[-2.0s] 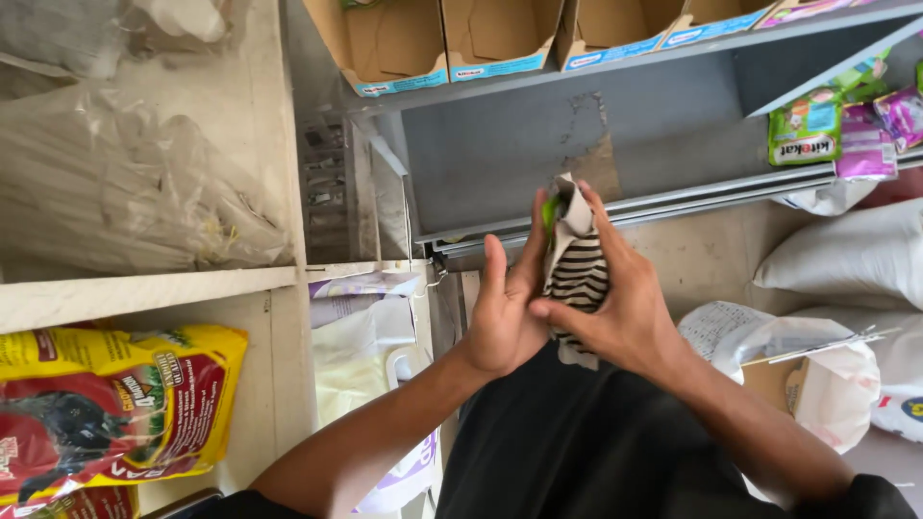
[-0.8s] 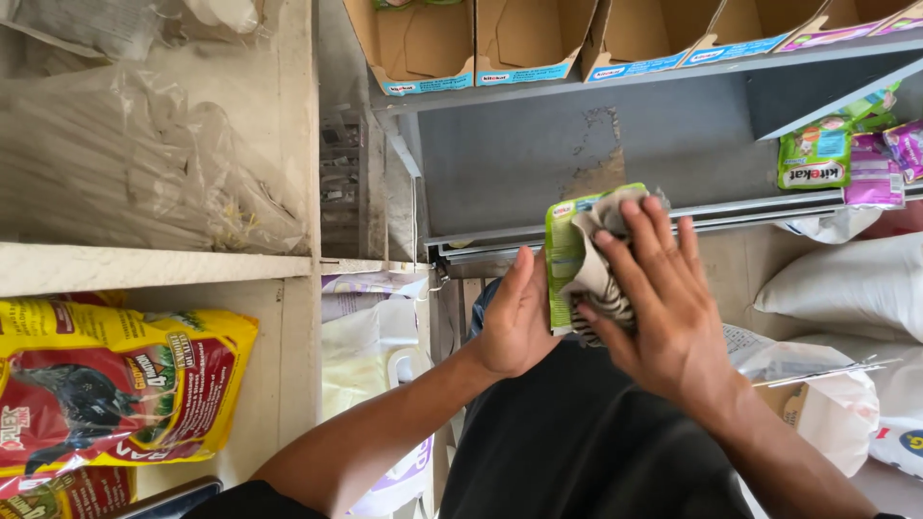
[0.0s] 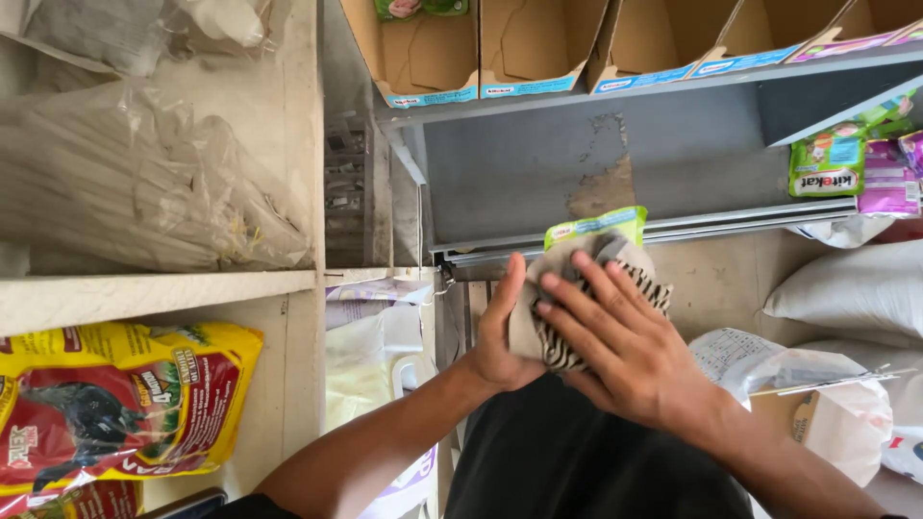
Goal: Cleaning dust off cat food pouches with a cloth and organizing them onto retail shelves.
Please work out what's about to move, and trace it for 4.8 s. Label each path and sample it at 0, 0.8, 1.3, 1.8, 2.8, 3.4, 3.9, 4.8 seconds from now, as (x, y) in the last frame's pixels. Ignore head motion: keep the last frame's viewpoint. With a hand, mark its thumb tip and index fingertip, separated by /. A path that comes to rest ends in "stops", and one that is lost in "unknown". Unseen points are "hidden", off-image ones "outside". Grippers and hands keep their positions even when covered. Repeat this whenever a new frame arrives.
striped grey cloth: (584, 296) (600, 281) (599, 289) (586, 296) (591, 283) (590, 313) (588, 290) (582, 305)
green Kitekat pouch: (594, 252) (564, 251) (574, 251) (583, 248) (568, 245) (591, 243) (585, 240) (583, 239)
right hand: (558, 366)/(546, 303) (584, 324)/(596, 248) (586, 329)/(596, 254) (572, 346)/(561, 279) (577, 329)/(584, 251) (574, 378)/(564, 299) (589, 340)/(592, 255) (570, 363)/(569, 292)

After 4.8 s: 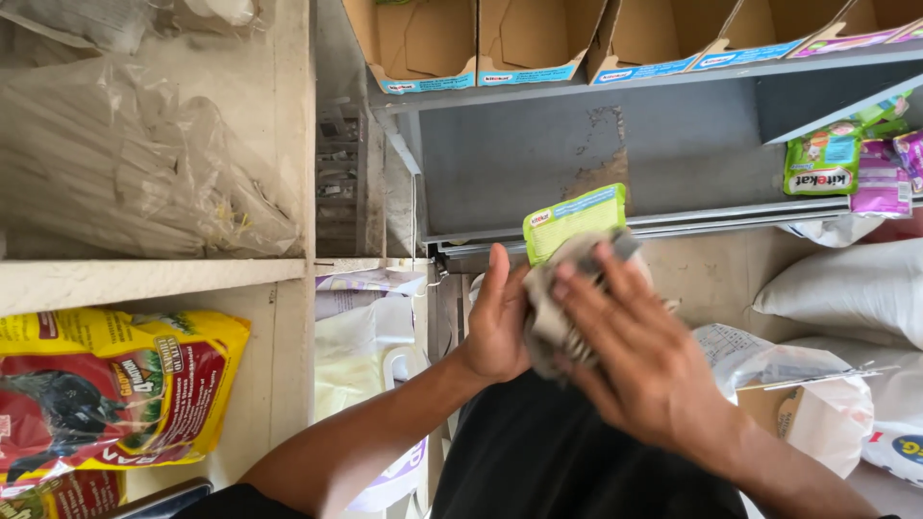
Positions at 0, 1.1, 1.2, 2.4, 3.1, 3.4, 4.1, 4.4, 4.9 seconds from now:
striped grey cloth: (574, 300) (571, 291) (568, 300) (567, 308) (594, 285) (587, 284) (574, 303) (570, 309) (574, 288)
green Kitekat pouch: (577, 234) (585, 234) (592, 234) (579, 240) (566, 243) (565, 238) (563, 233) (559, 230) (554, 228)
left hand: (493, 252)/(581, 251) (506, 254)/(597, 250) (509, 255)/(594, 257) (496, 248)/(590, 259) (485, 239)/(586, 236) (486, 239)/(586, 240) (489, 242)/(577, 246) (527, 240)/(583, 222) (525, 245)/(578, 236)
right hand: (561, 359)/(561, 287) (572, 340)/(565, 272) (569, 365)/(549, 294) (565, 368)/(546, 305) (584, 330)/(586, 267) (579, 338)/(577, 274) (567, 367)/(549, 300) (570, 375)/(543, 309) (574, 340)/(564, 273)

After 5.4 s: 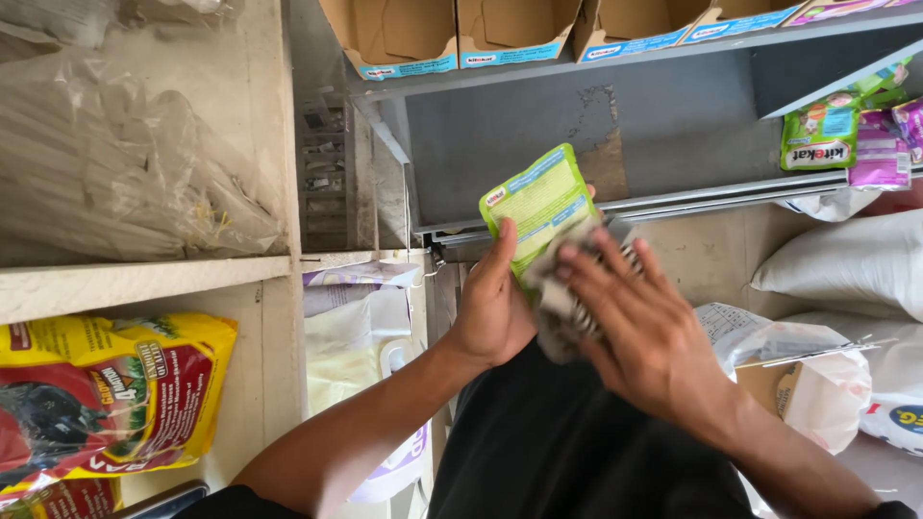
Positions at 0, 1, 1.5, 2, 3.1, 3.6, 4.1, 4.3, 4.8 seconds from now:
striped grey cloth: (574, 285) (576, 279) (561, 291) (570, 279) (585, 256) (611, 274) (725, 226) (611, 205) (603, 231)
green Kitekat pouch: (542, 216) (525, 211) (526, 208) (561, 221) (542, 284) (572, 219) (557, 229) (567, 249) (515, 201)
left hand: (509, 223)/(567, 192) (484, 211)/(549, 173) (484, 213)/(551, 177) (480, 229)/(577, 226) (493, 246)/(590, 230) (548, 251)/(540, 185) (506, 229)/(559, 206) (534, 253)/(576, 205) (424, 191)/(508, 164)
right hand: (579, 331)/(566, 270) (563, 329)/(560, 269) (569, 341)/(545, 286) (583, 335)/(566, 273) (568, 302)/(568, 237) (571, 289)/(583, 254) (792, 249)/(750, 215) (591, 251)/(629, 149) (589, 270)/(591, 228)

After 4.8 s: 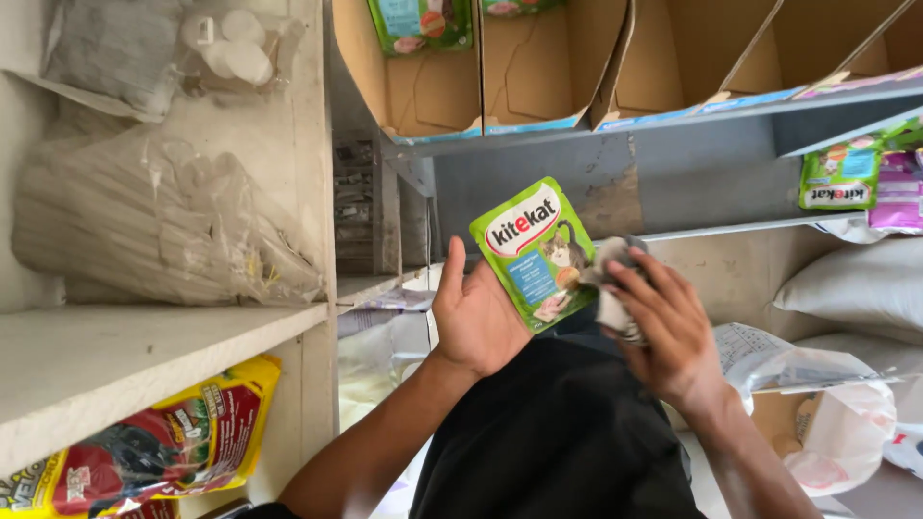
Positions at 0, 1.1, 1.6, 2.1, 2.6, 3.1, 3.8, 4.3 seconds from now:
striped grey cloth: (617, 288) (862, 262) (805, 189) (718, 136) (692, 138) (694, 142) (684, 153) (820, 214)
green Kitekat pouch: (535, 254) (843, 213) outside outside outside outside outside outside
left hand: (452, 243)/(529, 218) (762, 235)/(783, 200) (832, 65)/outside outside outside outside (671, 42)/outside outside
right hand: (603, 324)/(606, 285) (816, 261)/(826, 243) (786, 172)/(784, 154) (700, 178)/(741, 60) (680, 173)/(697, 96) (682, 173)/(697, 103) (671, 181)/(679, 112) (794, 215)/(843, 189)

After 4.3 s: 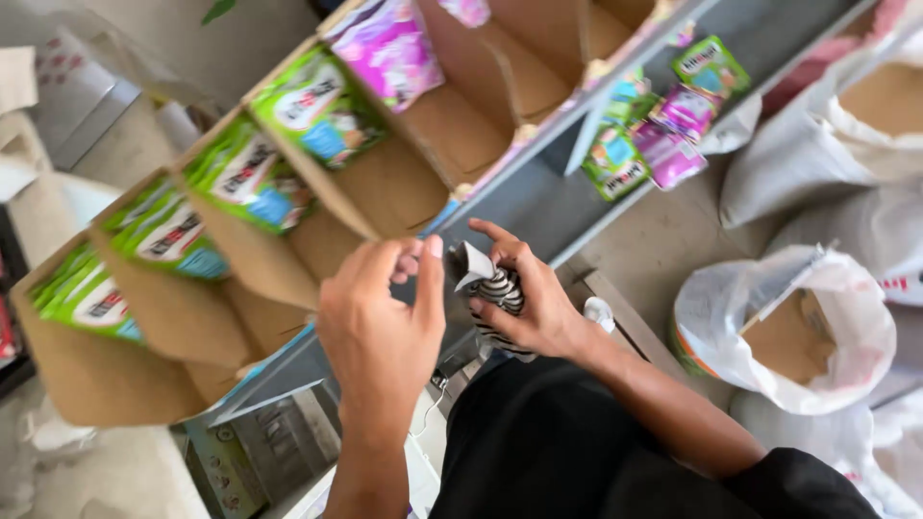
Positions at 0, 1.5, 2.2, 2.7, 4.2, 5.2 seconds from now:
striped grey cloth: (490, 296) hidden hidden (633, 317) (692, 255) (708, 234)
pile of green Kitekat pouches: hidden hidden hidden (637, 12) (637, 12) (676, 52)
left hand: (442, 243)/(428, 253) (657, 214)/(651, 211) (598, 437)/(597, 439) (620, 264)/(630, 275) (669, 217)/(675, 207) (685, 188)/(667, 193)
right hand: (475, 307)/(492, 270) (664, 152)/(658, 101) (733, 297)/(759, 296) (740, 195)/(738, 205) (635, 125)/(607, 106) (713, 75)/(691, 53)

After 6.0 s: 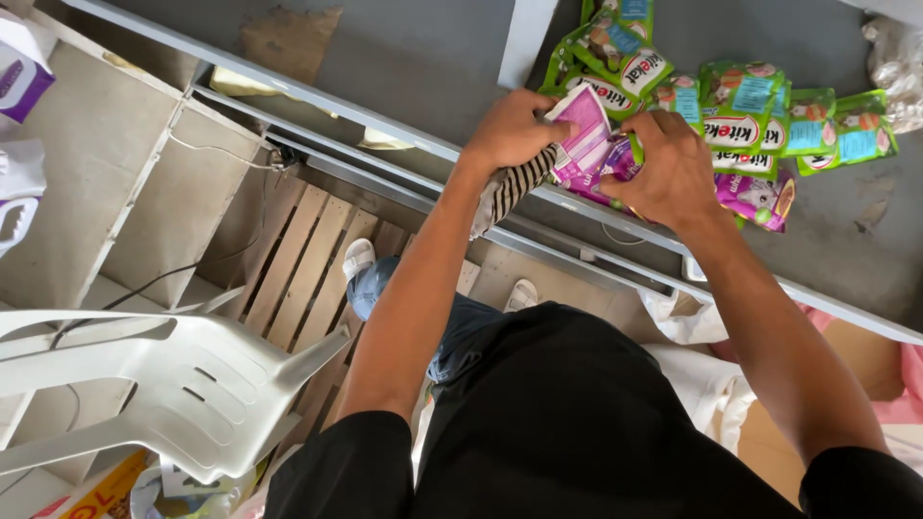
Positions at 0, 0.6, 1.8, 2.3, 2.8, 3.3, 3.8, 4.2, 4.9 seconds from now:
striped grey cloth: (512, 187) (418, 162) (518, 216) (562, 230) (478, 204) (310, 148) (161, 99) (265, 168) (114, 157)
bunch of pink and green pouches: (588, 137) (510, 93) (358, 68) stops
bunch of purple and green pouches: (620, 79) (620, 79) (613, 153) (621, 157) (549, 118) (292, 8) (348, 11) stops
left hand: (567, 134)/(558, 119) (471, 79)/(473, 73) (585, 172)/(550, 154) (606, 180)/(585, 135) (510, 152)/(483, 92) unknown
right hand: (613, 180)/(629, 129) (515, 122)/(524, 93) (623, 131)/(649, 85) (612, 163)/(627, 128) (510, 129)/(536, 97) outside outside (292, 187)/(300, 168) (141, 156)/(182, 90)

